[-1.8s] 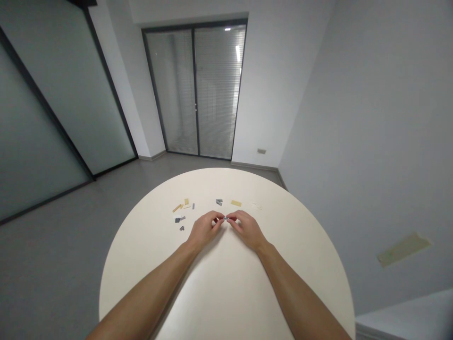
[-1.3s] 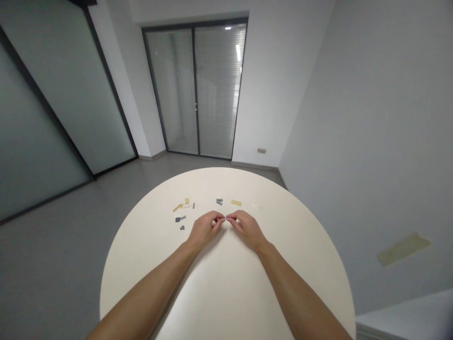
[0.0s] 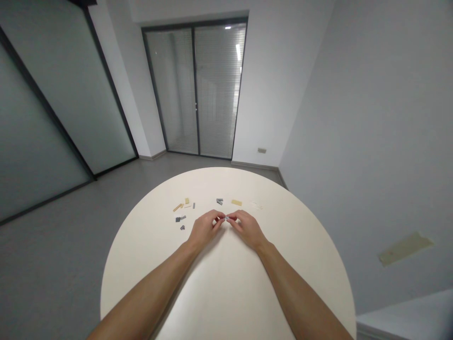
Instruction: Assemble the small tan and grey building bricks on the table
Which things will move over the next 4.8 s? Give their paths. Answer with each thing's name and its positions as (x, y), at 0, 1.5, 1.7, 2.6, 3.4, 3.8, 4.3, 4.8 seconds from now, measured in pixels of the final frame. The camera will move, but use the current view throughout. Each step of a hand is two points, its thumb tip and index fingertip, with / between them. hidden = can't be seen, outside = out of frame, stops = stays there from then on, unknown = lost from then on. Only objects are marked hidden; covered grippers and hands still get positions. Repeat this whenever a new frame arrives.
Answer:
small dark grey brick: (226, 218) (225, 218) (225, 218) (226, 218) (226, 220) (227, 220) (222, 212) (220, 203)
right hand: (228, 220)/(227, 219) (228, 221)/(227, 219) (229, 220)/(227, 219) (229, 219)/(228, 219) (230, 221)/(227, 220) (230, 221)/(228, 218) (228, 220)/(222, 214) (224, 212)/(220, 204)

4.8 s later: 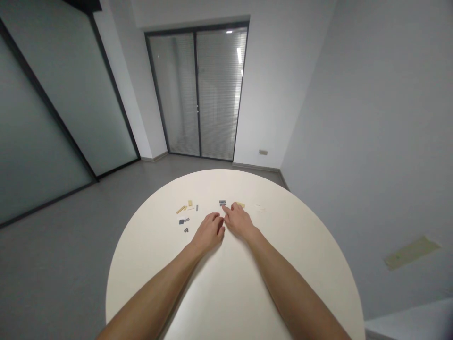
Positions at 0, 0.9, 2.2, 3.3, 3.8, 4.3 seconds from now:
small white brick: (190, 210) hidden (224, 221) (227, 220) stops
left hand: (223, 227)/(225, 223) (194, 213)/(191, 211) (219, 225)/(224, 221) (223, 222)/(226, 218) stops
right hand: (227, 215)/(223, 207) (231, 227)/(228, 219) (228, 226)/(224, 222) (231, 224)/(228, 218) stops

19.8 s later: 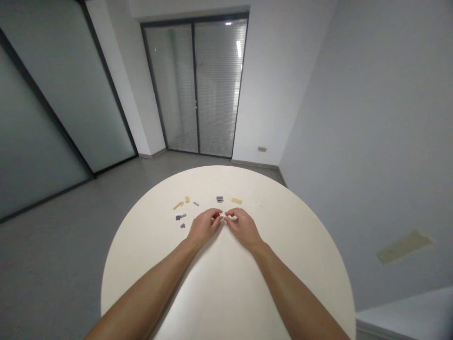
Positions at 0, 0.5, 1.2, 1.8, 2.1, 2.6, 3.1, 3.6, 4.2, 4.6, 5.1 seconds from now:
small white brick: (224, 216) (224, 215) (223, 215) (224, 215) (227, 215) (235, 215) (250, 212) (251, 209) (256, 205) stops
left hand: (220, 217)/(222, 213) (220, 216)/(222, 214) (221, 216)/(223, 218) (219, 217)/(223, 217) (219, 217)/(222, 217) (219, 217)/(222, 218) (218, 217)/(222, 217) (218, 217)/(221, 218) (220, 219)/(223, 220) (214, 215)/(217, 213) (206, 215)/(203, 206)
right hand: (227, 217)/(226, 216) (226, 217)/(225, 216) (225, 217)/(225, 217) (228, 217)/(225, 216) (232, 215)/(229, 215) (241, 216)/(237, 215) (253, 213)/(251, 214) (255, 210)/(253, 211) (260, 206)/(259, 205) (249, 210)/(247, 205) (238, 217)/(237, 211)

